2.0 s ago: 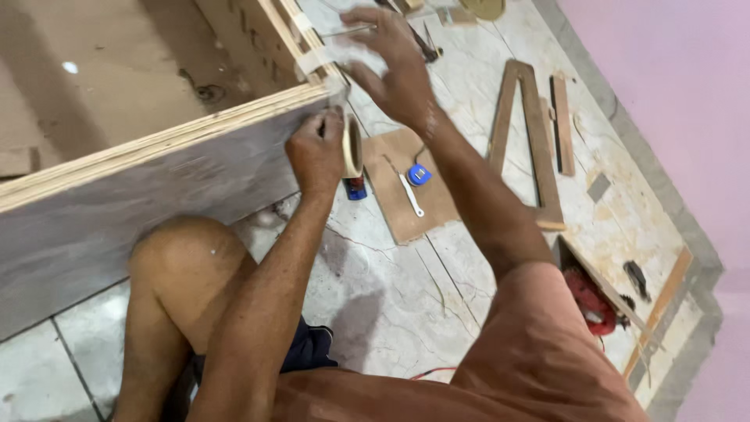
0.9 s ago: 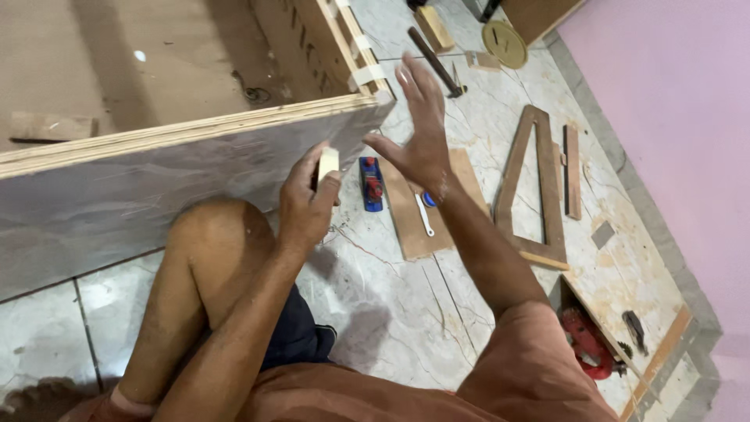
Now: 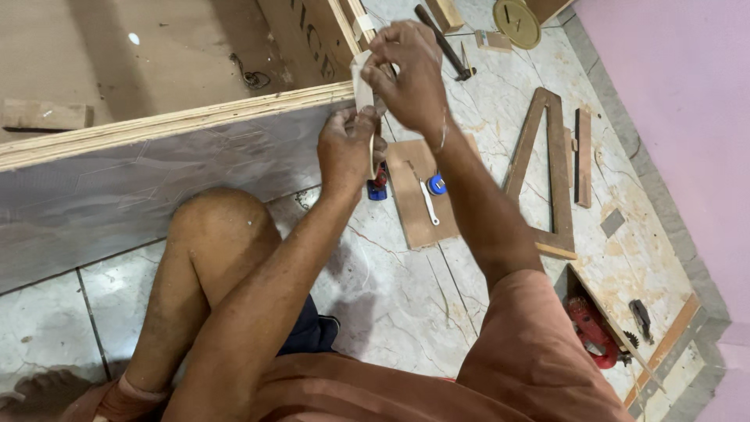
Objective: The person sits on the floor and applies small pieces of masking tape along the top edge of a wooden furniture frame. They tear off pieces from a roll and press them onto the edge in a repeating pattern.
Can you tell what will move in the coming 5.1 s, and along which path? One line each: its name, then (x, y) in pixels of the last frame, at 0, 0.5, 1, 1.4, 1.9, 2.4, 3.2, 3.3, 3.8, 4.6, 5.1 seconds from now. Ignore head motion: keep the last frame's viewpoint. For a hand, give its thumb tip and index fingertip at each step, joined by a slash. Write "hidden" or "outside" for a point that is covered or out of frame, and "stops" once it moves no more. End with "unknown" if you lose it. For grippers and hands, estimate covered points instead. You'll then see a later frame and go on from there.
roll of masking tape: (369, 147) (366, 162) (380, 156) (382, 141) (365, 185) (377, 144) (367, 148) (368, 150) (346, 177) (337, 151) (341, 157)
left hand: (371, 109)/(369, 114) (362, 130)/(366, 131) (371, 126)/(378, 132) (365, 101)/(375, 107) (363, 156)/(371, 161) (362, 103)/(369, 111) (358, 111)/(364, 116) (355, 114)/(365, 119) (338, 163)/(339, 148) (336, 120)/(336, 124) (329, 118)/(335, 130)
right hand: (361, 72)/(373, 69) (356, 92)/(358, 82) (416, 70)/(407, 51) (374, 91)/(354, 81) (371, 91)/(356, 74) (369, 94)/(354, 83) (347, 95)/(346, 78) (349, 112)/(347, 86) (357, 123)/(354, 68) (323, 84)/(331, 77) (313, 83)/(326, 85)

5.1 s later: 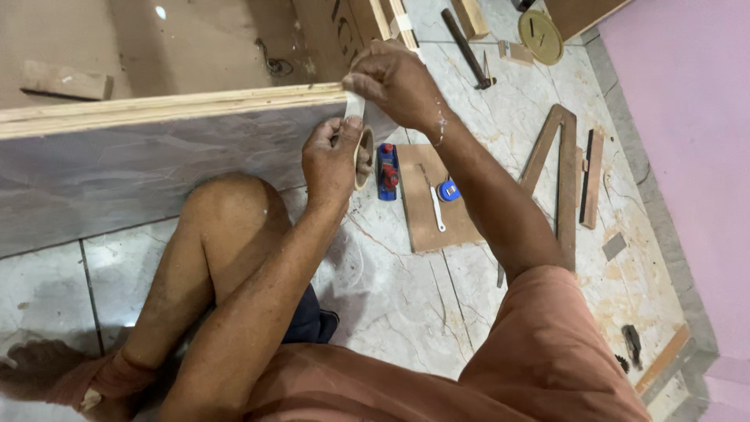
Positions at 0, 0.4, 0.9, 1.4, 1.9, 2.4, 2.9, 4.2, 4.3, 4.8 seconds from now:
roll of masking tape: (362, 158) (362, 157) (365, 158) (331, 186) (309, 171) (330, 161) (326, 166) (269, 169) (271, 168) (284, 161)
left hand: (355, 118)/(359, 131) (356, 118)/(361, 129) (350, 125)/(359, 129) (335, 178)/(340, 171) (320, 180)/(288, 139) (319, 113)/(329, 130) (314, 127)/(327, 141) (282, 177)/(232, 126) (286, 172)/(258, 139) (274, 129)/(272, 132)
right hand: (343, 82)/(355, 85) (347, 75)/(347, 64) (354, 118)/(353, 78) (351, 127)/(339, 47) (323, 162)/(330, 159) (302, 82)/(314, 14) (312, 96)/(299, 73) (287, 153)/(293, 148) (284, 145)/(292, 140) (250, 87)/(262, 76)

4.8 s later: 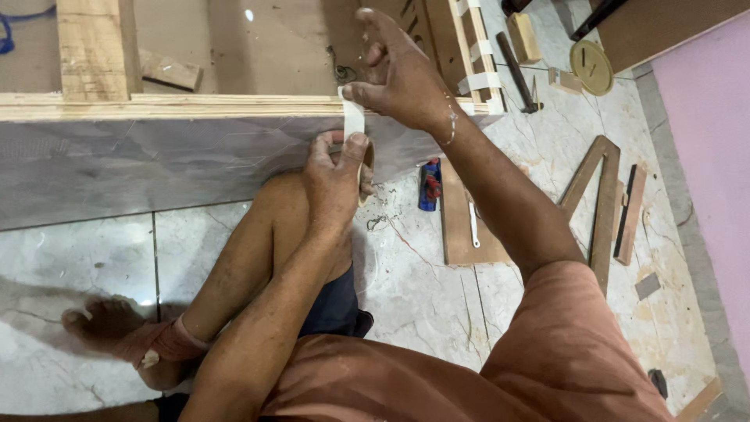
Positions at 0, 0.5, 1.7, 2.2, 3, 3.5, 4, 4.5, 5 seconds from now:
roll of masking tape: (362, 164) (362, 168) (325, 164) (325, 167) (335, 171) (370, 186) (286, 157) (294, 172) (293, 173)
left hand: (360, 134)/(354, 137) (356, 138)/(365, 147) (348, 182)/(338, 140) (332, 138)/(324, 134) (319, 132)/(329, 136) (339, 150)/(345, 155) (303, 173)/(289, 128) (286, 135)/(288, 134) (277, 130)/(286, 131)
right hand: (343, 96)/(353, 86) (349, 104)/(361, 100) (349, 172)/(362, 143) (331, 106)/(350, 109) (319, 127)/(321, 99) (311, 124)/(308, 95) (316, 157)/(321, 135) (273, 87)/(283, 90) (264, 79)/(252, 48)

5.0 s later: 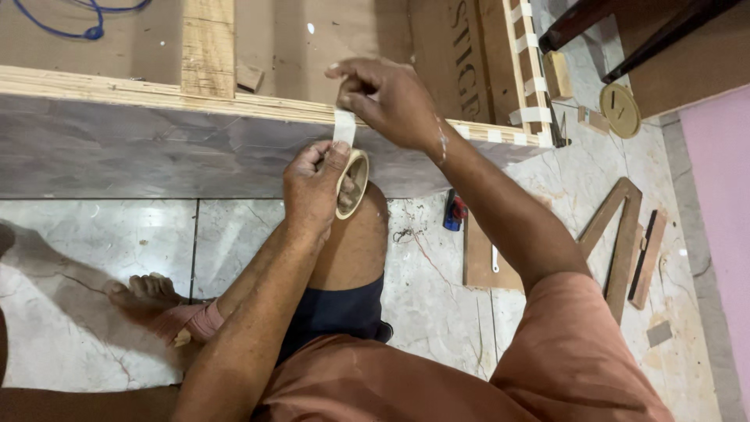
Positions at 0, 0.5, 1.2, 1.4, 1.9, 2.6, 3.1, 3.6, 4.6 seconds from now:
roll of masking tape: (350, 184) (350, 189) (375, 210) (300, 176) (306, 173) (314, 172) (318, 184) (352, 189) (272, 162)
left hand: (343, 144)/(349, 144) (343, 156)/(350, 162) (348, 169)/(360, 167) (309, 183)/(305, 154) (319, 175)/(290, 141) (312, 143)/(312, 135) (305, 139)/(313, 151) (323, 149)/(333, 156) (264, 130)/(262, 132)
right hand: (339, 96)/(332, 67) (347, 149)/(337, 100) (337, 139)/(318, 88) (323, 150)/(335, 50) (318, 149)/(322, 144) (305, 107)/(298, 40) (306, 131)/(301, 94) (304, 126)/(295, 92) (260, 76)/(270, 72)

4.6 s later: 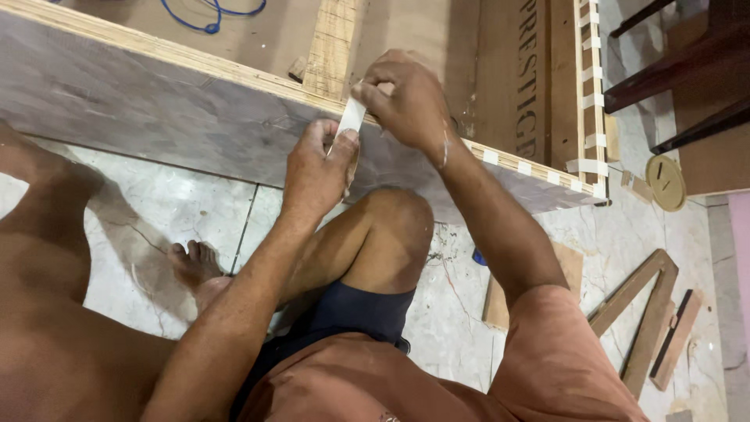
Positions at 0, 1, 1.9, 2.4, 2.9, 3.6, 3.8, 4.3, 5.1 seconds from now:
roll of masking tape: (347, 164) (335, 169) (334, 171) (342, 225) (251, 220) (215, 212) (219, 206) (233, 185) (297, 139)
left hand: (349, 135)/(343, 137) (334, 113)/(335, 131) (329, 130)/(339, 136) (329, 187)/(337, 195) (238, 203)/(250, 194) (216, 201)/(215, 184) (211, 201)/(205, 185) (260, 208)/(245, 155) (304, 112)/(294, 115)
right hand: (356, 89)/(365, 88) (353, 132)/(342, 98) (338, 124)/(354, 98) (336, 124)/(350, 75) outside outside (82, 222)/(63, 175) (252, 180)/(256, 168) (308, 80)/(342, 4)

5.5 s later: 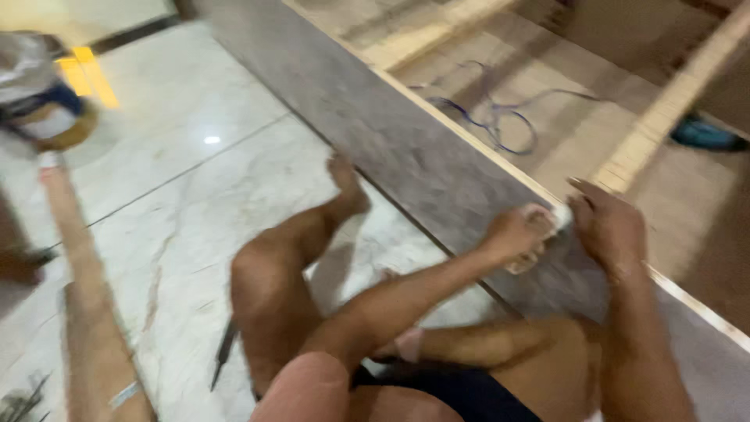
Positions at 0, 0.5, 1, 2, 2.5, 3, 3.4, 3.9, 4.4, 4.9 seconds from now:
roll of masking tape: (533, 244) (524, 259) (542, 287) (402, 281) (372, 272) (348, 268) (338, 253) (419, 265) (495, 232) (492, 234)
left hand: (548, 221)/(548, 221) (536, 226)/(535, 238) (536, 250)/(535, 258) (398, 251)/(403, 253) (367, 241)/(374, 241) (343, 241)/(351, 244) (336, 255)/(338, 233) (419, 275)/(413, 235) (520, 213)/(505, 210) (506, 205)/(504, 205)
right hand: (574, 198)/(575, 182) (548, 220)/(559, 215) (537, 216)/(549, 209) outside unknown

